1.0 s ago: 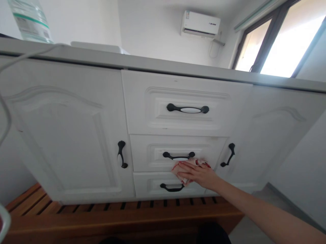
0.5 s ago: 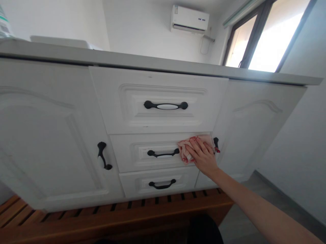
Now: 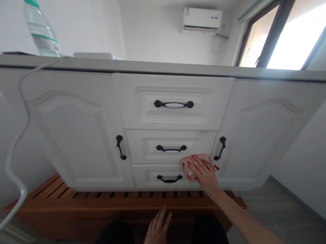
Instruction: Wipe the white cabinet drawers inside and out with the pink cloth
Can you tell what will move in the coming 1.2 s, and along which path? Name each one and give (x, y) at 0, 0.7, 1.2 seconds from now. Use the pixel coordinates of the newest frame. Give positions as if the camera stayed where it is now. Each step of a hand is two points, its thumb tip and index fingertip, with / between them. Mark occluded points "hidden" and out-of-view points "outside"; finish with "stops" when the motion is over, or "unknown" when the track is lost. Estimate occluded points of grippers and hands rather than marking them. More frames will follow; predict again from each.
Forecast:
pink patterned cloth: (196, 167) (187, 230) (202, 225)
white drawer with black handle: (169, 178) (169, 179) (169, 215)
left hand: (160, 231)/(170, 213) (168, 192)/(172, 180) (169, 240)/(174, 225)
right hand: (196, 171)/(189, 163) (190, 222)/(192, 212) (204, 228)/(210, 225)

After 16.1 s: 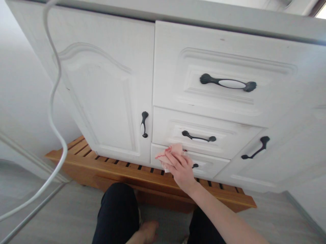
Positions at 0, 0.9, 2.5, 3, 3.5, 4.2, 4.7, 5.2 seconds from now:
pink patterned cloth: (171, 157) (161, 156) (212, 168) (207, 180) (197, 213) (186, 221) (185, 219) (192, 217)
left hand: (155, 240)/(158, 230) (154, 231)/(157, 226) unknown
right hand: (168, 166)/(164, 163) (156, 163)/(148, 161) (216, 174)/(207, 169) (202, 183)/(198, 180) (197, 213)/(195, 201) (190, 226)/(188, 203) (194, 224)/(193, 223) (195, 210)/(192, 202)

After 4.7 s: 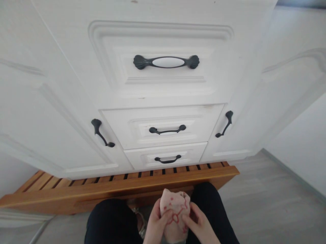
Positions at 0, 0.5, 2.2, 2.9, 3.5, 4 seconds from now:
pink patterned cloth: (175, 213) (179, 210) (171, 216) (168, 206) (173, 211) (179, 206)
left hand: (171, 210)/(168, 198) (168, 211)/(160, 196) (160, 208)/(171, 201) (169, 215)/(164, 200) (165, 209)/(163, 199) (177, 213)/(170, 193)
right hand: (183, 216)/(183, 213) (181, 202)/(179, 195) (179, 205)/(178, 212) (172, 205)/(169, 195) (179, 213)/(180, 208) (178, 218)/(177, 193)

